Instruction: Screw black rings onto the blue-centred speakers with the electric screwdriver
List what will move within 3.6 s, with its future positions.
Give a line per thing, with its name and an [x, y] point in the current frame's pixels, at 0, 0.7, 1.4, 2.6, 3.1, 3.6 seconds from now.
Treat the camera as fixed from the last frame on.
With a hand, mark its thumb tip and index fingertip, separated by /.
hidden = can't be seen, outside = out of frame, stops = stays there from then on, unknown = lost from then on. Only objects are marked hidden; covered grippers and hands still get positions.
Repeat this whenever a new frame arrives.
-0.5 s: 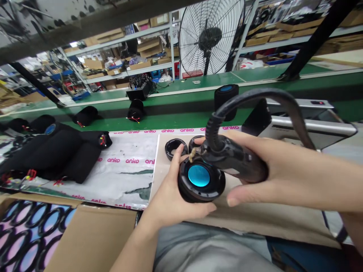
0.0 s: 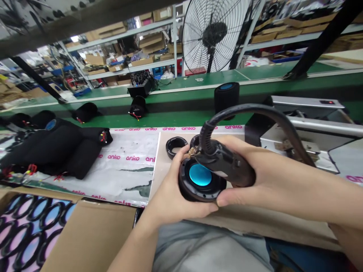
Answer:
black speaker with blue centre: [200, 178] [201, 181] [259, 184] [276, 179] [280, 178] [283, 178]
black plastic ring: [201, 178] [202, 181] [260, 183] [278, 178] [283, 177] [284, 178]
left hand: [224, 210]/[198, 152] [235, 224]/[194, 152] [283, 207]/[243, 154] [311, 207]/[259, 153] [323, 207]/[269, 153] [325, 206]/[269, 153]
right hand: [212, 197]/[191, 145] [212, 196]/[195, 159] unknown

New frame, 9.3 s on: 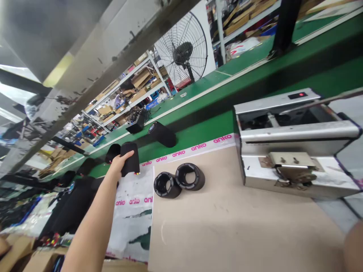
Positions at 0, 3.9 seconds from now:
black speaker with blue centre: [130, 158] [148, 141]
black plastic ring: [164, 184] [190, 183]
black plastic ring: [169, 187] [195, 188]
left hand: [130, 145]/[129, 147] [196, 179]/[192, 174]

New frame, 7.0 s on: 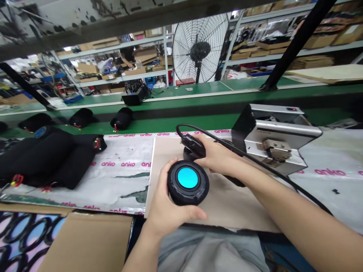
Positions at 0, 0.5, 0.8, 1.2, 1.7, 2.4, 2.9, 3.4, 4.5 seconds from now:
black electric screwdriver: [210, 157] [197, 174] [215, 161] [209, 164] [210, 162] [211, 172] [304, 141] outside outside
black speaker with blue centre: [188, 182] [184, 189] [189, 181] [189, 180] [190, 180] [191, 187] [206, 186] [263, 172] [265, 171]
black plastic ring: [193, 150] [186, 183] [190, 177] [190, 178] [191, 178] [191, 185] [203, 186] [258, 171] [261, 171]
left hand: [209, 213]/[175, 161] [215, 205]/[181, 157] [213, 206]/[173, 154] [213, 207]/[175, 152] [217, 212]/[179, 153] [216, 209]/[184, 165] [227, 211]/[195, 161] [294, 193]/[245, 149] [302, 194]/[252, 148]
right hand: [194, 162]/[190, 137] [198, 194]/[181, 159] [204, 204]/[182, 149] [202, 195]/[181, 151] [200, 193]/[181, 149] [203, 200]/[190, 165] unknown

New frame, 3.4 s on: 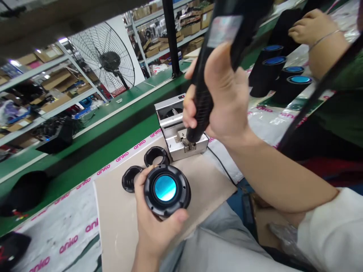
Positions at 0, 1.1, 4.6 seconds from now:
left hand: [187, 205]/[152, 169] [191, 205]/[154, 168] [194, 210]/[159, 168]

